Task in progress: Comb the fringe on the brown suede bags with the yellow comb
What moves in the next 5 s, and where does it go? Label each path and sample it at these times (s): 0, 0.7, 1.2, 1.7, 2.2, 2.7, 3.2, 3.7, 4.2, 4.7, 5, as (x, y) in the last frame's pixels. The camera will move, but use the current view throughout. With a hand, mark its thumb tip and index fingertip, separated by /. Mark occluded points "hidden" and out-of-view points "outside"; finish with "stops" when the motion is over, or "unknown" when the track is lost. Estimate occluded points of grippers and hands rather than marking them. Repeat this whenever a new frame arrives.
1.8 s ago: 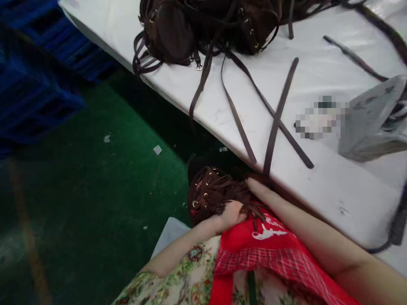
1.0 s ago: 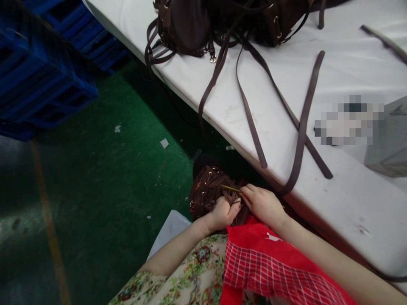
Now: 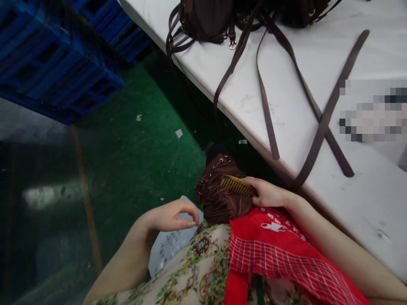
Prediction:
yellow wide-tooth comb: (239, 186) (260, 181) (248, 183) (253, 177) (258, 160) (241, 184) (247, 173) (268, 168) (248, 180) (263, 168) (243, 183)
left hand: (196, 223)/(195, 227) (226, 151)/(238, 160) (224, 163)/(233, 168) (251, 197)/(249, 199) (248, 193)/(251, 201) (250, 194)/(249, 205) (252, 188)/(246, 202) (246, 186)/(244, 199) (249, 187)/(244, 201) (245, 181)/(241, 199) (251, 190)/(245, 203)
right hand: (255, 199)/(236, 185) (260, 201)/(259, 197) (252, 197)/(250, 192) (253, 195)/(247, 189) (259, 173)/(259, 174) (251, 189)/(251, 192) (253, 179)/(254, 182) (268, 179)/(264, 185) (256, 187)/(256, 189) (268, 179)/(265, 183) (252, 191)/(253, 194)

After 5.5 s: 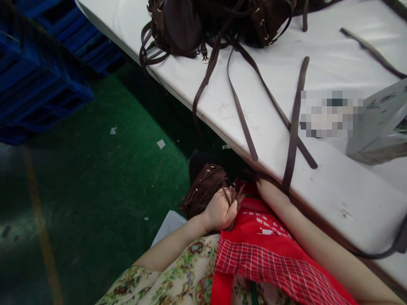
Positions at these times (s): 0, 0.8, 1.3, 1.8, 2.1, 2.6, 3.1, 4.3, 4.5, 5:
yellow wide-tooth comb: (230, 188) (231, 187) (233, 185) (230, 188) (229, 189) (226, 191) (226, 181) (202, 180) (206, 179) (203, 181)
brown suede fringed bag: (210, 195) (206, 192) (206, 192) (205, 192) (205, 192) (205, 193) (203, 192) (197, 196) (212, 206) (205, 207)
left hand: (236, 202)/(236, 207) (238, 201)/(237, 200) (237, 202)/(234, 203) (237, 202)/(236, 202) (237, 203)/(236, 205) (237, 205)/(235, 207) (239, 206)/(235, 209) (237, 243)/(225, 218) (177, 187)/(188, 170) (207, 154)/(214, 178)
right hand: (251, 181)/(252, 185) (242, 194)/(242, 199) (244, 192)/(246, 199) (240, 195)/(242, 201) (240, 195)/(241, 201) (236, 196)/(237, 201) (237, 186)/(236, 187) (215, 181)/(209, 179) (217, 187)/(214, 185) (214, 188)/(206, 187)

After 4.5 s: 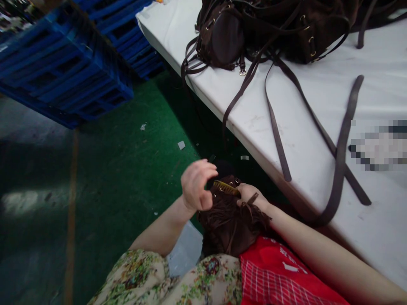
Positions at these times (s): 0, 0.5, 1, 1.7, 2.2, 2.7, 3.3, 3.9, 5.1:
yellow wide-tooth comb: (228, 188) (229, 191) (246, 179) (256, 175) (246, 202) (253, 191) (263, 186) (249, 196) hidden
brown suede fringed bag: (230, 219) (228, 219) (225, 223) (237, 223) (240, 221) (239, 214) (241, 217) (237, 215) (244, 210)
left hand: (211, 195)/(219, 177) (237, 164)/(240, 190) (246, 225)/(246, 217) (251, 204)/(245, 214) (257, 212)/(254, 219) (257, 210)/(254, 221) (260, 208)/(255, 217) (259, 210)/(256, 211) (252, 195)/(251, 209)
right hand: (238, 200)/(235, 197) (240, 201)/(232, 199) (244, 192)/(238, 189) (259, 192)/(256, 180) (259, 210)/(258, 214) (265, 201)/(262, 200) (269, 197)/(264, 195) (262, 204)/(260, 207) unknown

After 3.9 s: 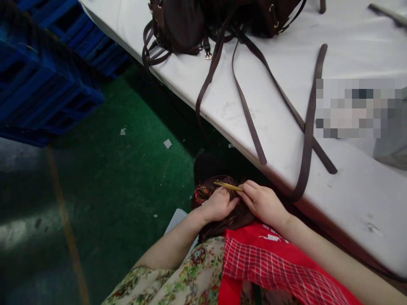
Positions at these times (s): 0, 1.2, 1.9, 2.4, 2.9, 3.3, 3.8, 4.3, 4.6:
yellow wide-tooth comb: (230, 186) hidden (231, 184) (237, 173) (254, 180) (232, 184) (244, 171) (232, 188) (237, 182)
left hand: (240, 198)/(239, 199) (233, 184)/(234, 198) (235, 195)/(237, 202) (239, 184)/(234, 200) (239, 185)/(236, 202) (236, 192)/(234, 202) (236, 191)/(234, 207) (233, 197)/(237, 208) (233, 200)/(234, 209)

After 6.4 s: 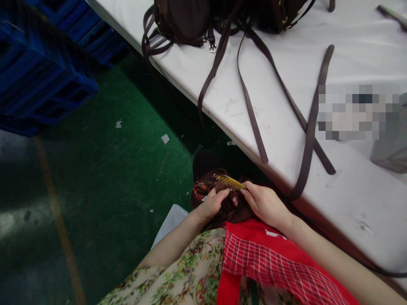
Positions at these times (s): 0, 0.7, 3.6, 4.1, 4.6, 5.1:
yellow wide-tooth comb: (231, 182) (229, 185) hidden hidden (346, 209) (262, 180)
brown suede fringed bag: (289, 13) (289, 13) (289, 13) outside (116, 214) (189, 182)
left hand: (230, 189)/(235, 204) (234, 193)/(237, 207) (267, 62)/(260, 75) outside (2, 275)/(38, 216) (202, 216)/(206, 210)

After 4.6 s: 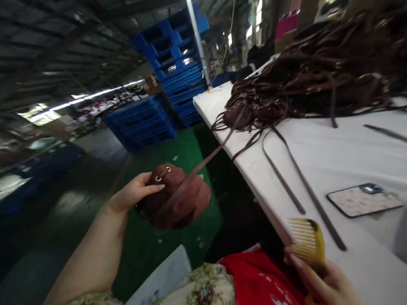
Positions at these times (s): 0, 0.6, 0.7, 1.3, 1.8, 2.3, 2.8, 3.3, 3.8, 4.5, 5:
yellow wide-tooth comb: (309, 246) (260, 216) (259, 209) (233, 227) (239, 209) (235, 220) (240, 261) (264, 243) (274, 221) (249, 221) (270, 226)
brown suede fringed bag: (175, 197) (208, 212) (224, 220) (225, 218) (228, 218) (223, 237) (220, 250) (225, 248) (233, 244) (225, 245) (229, 244)
left hand: (167, 185)/(170, 178) (211, 235)/(215, 233) (225, 251)/(227, 250) (213, 226)/(221, 230) (208, 220)/(214, 214) (214, 221)/(216, 214) (239, 235)/(239, 248) (239, 244)/(238, 241) unknown
right hand: (284, 259)/(276, 252) (250, 229)/(251, 224) (249, 219)/(254, 216) (237, 232)/(231, 226) (235, 217)/(232, 210) (228, 239)/(228, 236) (238, 284)/(237, 271) (254, 263)/(259, 263) (262, 232)/(269, 242) (239, 236)/(241, 238) (260, 234)/(263, 232)

